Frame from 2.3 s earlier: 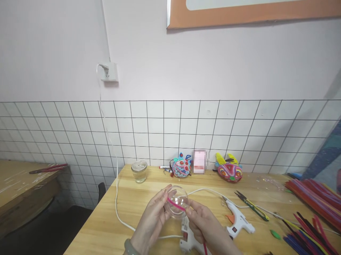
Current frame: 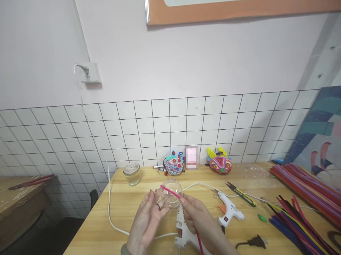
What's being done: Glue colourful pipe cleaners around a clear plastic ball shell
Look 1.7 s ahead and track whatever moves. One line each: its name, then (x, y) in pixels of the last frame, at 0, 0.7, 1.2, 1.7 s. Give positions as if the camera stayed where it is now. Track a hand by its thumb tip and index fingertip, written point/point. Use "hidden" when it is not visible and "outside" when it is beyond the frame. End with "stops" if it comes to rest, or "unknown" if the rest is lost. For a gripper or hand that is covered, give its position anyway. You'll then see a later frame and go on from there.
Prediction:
clear plastic ball shell: (171, 193) (166, 196) (159, 193) (155, 193)
pink pipe cleaner: (180, 198) (169, 204) (166, 213) (134, 211)
white hot glue gun: (183, 232) (183, 232) (183, 232) (182, 225)
left hand: (153, 188)/(159, 193) (167, 197)/(161, 182) (159, 192)/(152, 181) (146, 194)/(154, 183)
right hand: (179, 194)/(175, 199) (173, 201)/(172, 193) unknown

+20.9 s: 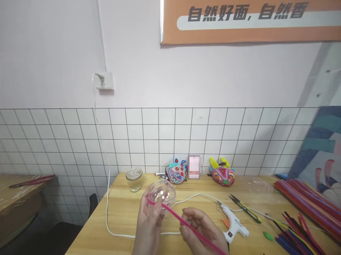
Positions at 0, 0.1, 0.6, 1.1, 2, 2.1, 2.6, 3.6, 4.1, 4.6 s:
clear plastic ball shell: (162, 196) (164, 197) (169, 199) (172, 202) (175, 204) (175, 204) (177, 205) (179, 203) (190, 196) (190, 195)
pink pipe cleaner: (182, 221) (190, 220) (210, 216) (198, 206) (200, 206) (201, 206) (199, 205) (190, 196) (192, 184) (193, 184)
left hand: (158, 196)/(153, 184) (160, 198)/(153, 186) (167, 201)/(156, 189) (169, 200)/(162, 189) (166, 204)/(164, 191) (167, 204)/(165, 191) (166, 201)/(169, 191) (174, 206)/(169, 193) (158, 194)/(160, 205) (171, 201)/(170, 208)

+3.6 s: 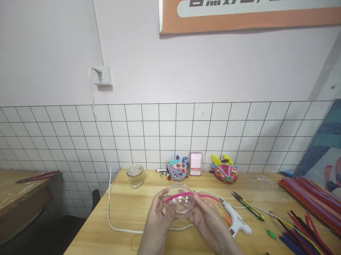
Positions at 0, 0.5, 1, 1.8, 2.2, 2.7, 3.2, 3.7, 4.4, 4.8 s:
clear plastic ball shell: (179, 201) (191, 193) (191, 193) (186, 193) (175, 203) (173, 204) (184, 197) (185, 196) (184, 196) (187, 194)
pink pipe cleaner: (191, 194) (193, 182) (194, 182) (200, 193) (197, 207) (196, 211) (200, 194) (194, 189) (198, 194) (198, 189)
left hand: (174, 204)/(169, 191) (158, 191)/(159, 203) (171, 199)/(170, 205) (167, 200)/(156, 185) (174, 201)/(160, 186) (175, 201)/(160, 185) (160, 193)/(162, 189) (165, 196)/(164, 204) (167, 199)/(164, 206) (166, 198)/(166, 201)
right hand: (193, 191)/(190, 194) (201, 187)/(196, 188) (202, 187)/(196, 189) (202, 189)/(199, 193) (187, 205)/(187, 211) (184, 209)/(180, 212) (199, 190)/(195, 189) (200, 191)/(194, 193) (200, 190)/(197, 193) (203, 189)/(201, 194)

